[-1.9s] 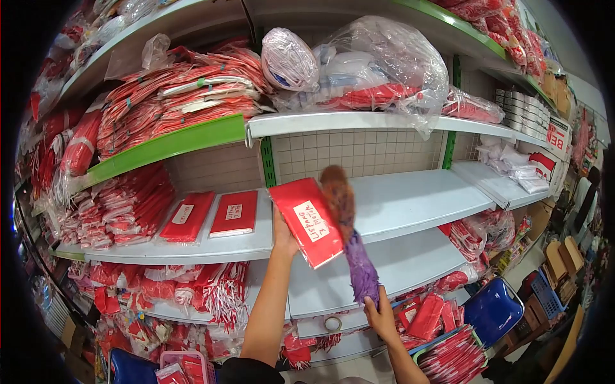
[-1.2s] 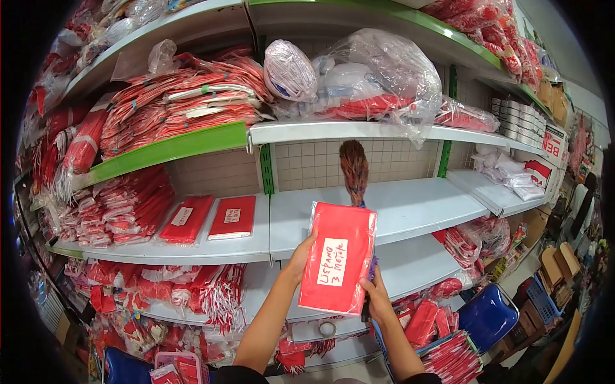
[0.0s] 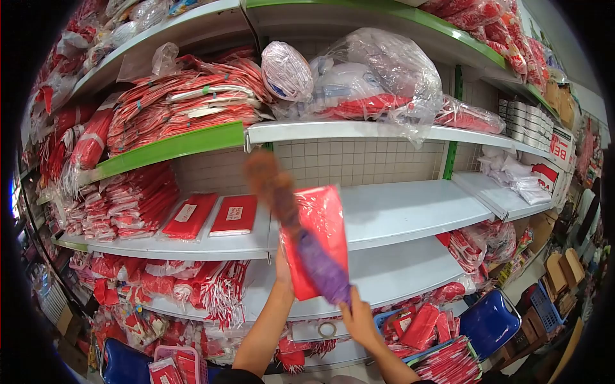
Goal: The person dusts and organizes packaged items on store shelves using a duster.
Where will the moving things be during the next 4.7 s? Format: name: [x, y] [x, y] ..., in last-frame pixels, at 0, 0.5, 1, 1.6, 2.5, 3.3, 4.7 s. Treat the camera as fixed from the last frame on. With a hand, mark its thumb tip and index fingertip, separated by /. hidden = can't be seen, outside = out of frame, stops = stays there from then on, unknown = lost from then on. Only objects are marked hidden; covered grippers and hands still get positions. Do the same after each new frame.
purple and brown feather duster: [309, 250] [311, 277] [342, 264] [318, 252] [341, 227] [340, 215] [340, 215]
red flag packet with label: [317, 240] [305, 236] [291, 242] [305, 252] [301, 251] [288, 235] [235, 212]
left hand: [282, 236]/[295, 235] [261, 239]/[276, 230] [267, 234]/[284, 228] [277, 244]/[294, 239] [271, 245]/[288, 239] [260, 228]/[274, 220] [216, 219]/[217, 211]
right hand: [340, 302]/[349, 289] [343, 321]/[350, 311] [349, 315]/[358, 305] [344, 300]/[353, 287] [356, 272]/[366, 257] [294, 252]/[293, 223] [246, 215]/[248, 210]

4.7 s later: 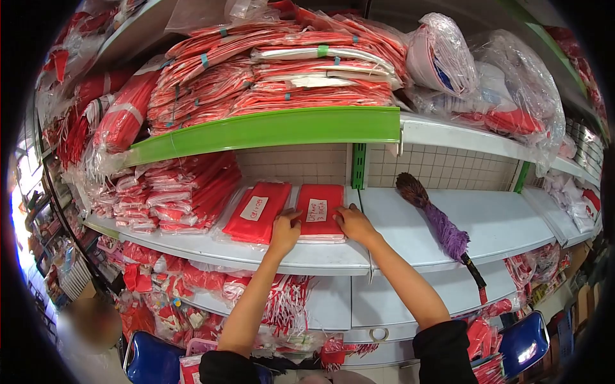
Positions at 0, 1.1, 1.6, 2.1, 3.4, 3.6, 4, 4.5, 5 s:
red flag packet with white back: [191, 371] [191, 371] [191, 371] [191, 371] [189, 382] [180, 379] [192, 356] [306, 278] [402, 237]
left hand: [297, 221]/[299, 209] outside outside outside outside outside [143, 368]/[153, 357] [250, 298]/[278, 280] [387, 217]/[408, 212]
right hand: [335, 217]/[337, 210] outside outside outside outside [221, 371]/[213, 377] [215, 378]/[211, 357] [377, 328]/[367, 325] [474, 265]/[480, 255]

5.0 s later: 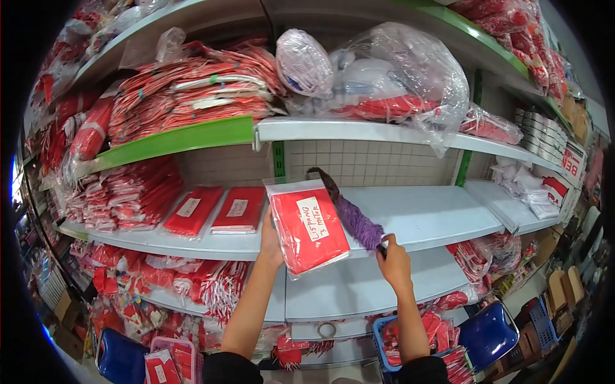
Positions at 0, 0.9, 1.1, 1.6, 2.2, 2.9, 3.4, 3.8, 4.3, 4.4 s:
purple and brown feather duster: [357, 223] [348, 244] [324, 252] [339, 251] [360, 258] [347, 261] [311, 262] [350, 260] [383, 240] [388, 229]
red flag packet with white back: [307, 228] [313, 232] [324, 232] [319, 233] [314, 230] [313, 230] [320, 228] [314, 231] [322, 236] [330, 244]
left hand: [272, 205]/[294, 201] [285, 204]/[307, 208] [286, 205]/[307, 207] [286, 205]/[306, 207] [278, 212]/[299, 209] [282, 208]/[301, 209] [265, 212]/[300, 214] [262, 213]/[297, 211] [293, 215]/[310, 216] [307, 225]/[320, 226]
right hand: [380, 252]/[387, 243] [350, 293]/[353, 305] [347, 294]/[349, 307] [349, 294]/[348, 307] [349, 308]/[347, 319] [347, 307]/[350, 320] [345, 302]/[349, 312] [353, 307]/[355, 320] [376, 288]/[375, 294] [385, 273]/[379, 279]

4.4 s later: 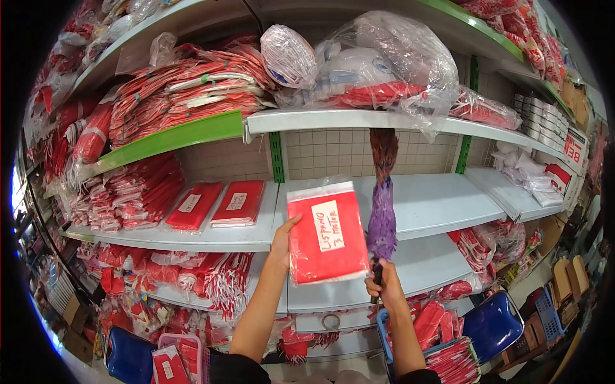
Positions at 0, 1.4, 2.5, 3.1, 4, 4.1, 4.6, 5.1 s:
purple and brown feather duster: [382, 216] [341, 236] [356, 237] [347, 203] stops
red flag packet with white back: [326, 233] hidden [315, 256] [283, 223] [240, 195] [240, 200] stops
right hand: [380, 261]/[375, 267] [348, 302]/[350, 302] [359, 298]/[363, 298] [313, 230]/[331, 200] [247, 193]/[255, 174] [248, 199]/[255, 184] [250, 202]/[254, 195] [223, 269]/[224, 263]

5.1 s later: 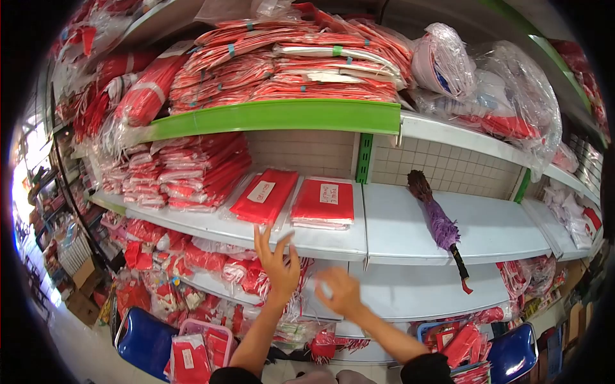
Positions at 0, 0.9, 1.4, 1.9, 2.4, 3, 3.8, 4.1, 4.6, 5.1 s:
purple and brown feather duster: [439, 223] [439, 223] [439, 223] [439, 223] [439, 223] [439, 223] [439, 223] [439, 223] [470, 226] [416, 260]
red and white flag packet: [189, 359] [189, 359] [189, 359] [190, 363] [183, 362] [190, 364] [346, 297] [386, 269] [400, 243] [399, 247]
left hand: [291, 247]/[292, 236] outside outside outside [177, 370]/[178, 367] [168, 353]/[174, 350] [286, 275]/[323, 269] [381, 248]/[380, 242] [391, 214]/[395, 215] [379, 205]/[381, 202]
right hand: [317, 282]/[320, 275] outside/[354, 383] [217, 374]/[222, 372] [203, 374]/[206, 368] [191, 370]/[191, 367] [181, 335]/[177, 321] [401, 265]/[395, 258] [455, 237]/[453, 232] [468, 264]/[471, 261] [431, 312]/[427, 309]

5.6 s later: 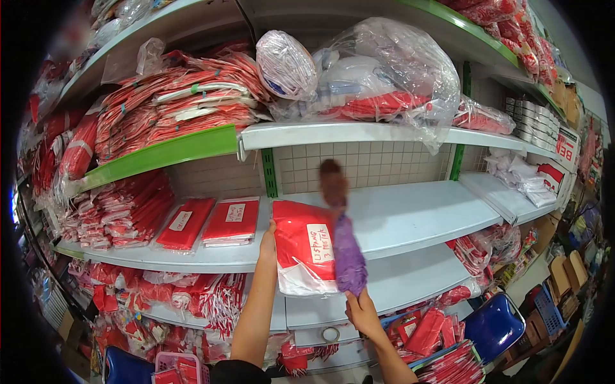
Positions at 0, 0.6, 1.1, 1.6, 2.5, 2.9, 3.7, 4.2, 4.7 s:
purple and brown feather duster: [346, 245] [326, 276] [304, 284] [349, 270] [357, 276] [386, 269] [361, 257] [339, 256] [356, 235]
red and white flag packet: [307, 248] [310, 247] [317, 248] [304, 248] [351, 211] [365, 248] [329, 240] [335, 240] [325, 242]
left hand: [272, 217]/[286, 216] [267, 217]/[283, 213] [259, 219]/[272, 212] [265, 221]/[279, 217] [352, 192]/[354, 179] [322, 254]/[346, 253] [300, 260]/[309, 251] [300, 259]/[308, 250] [300, 259]/[297, 246]
right hand: [346, 295]/[346, 293] [339, 327]/[343, 316] [326, 335]/[329, 325] [349, 328]/[354, 319] [365, 320]/[365, 324] [385, 288]/[385, 292] [388, 290]/[393, 279] [367, 287]/[370, 272] [366, 272]/[375, 260]

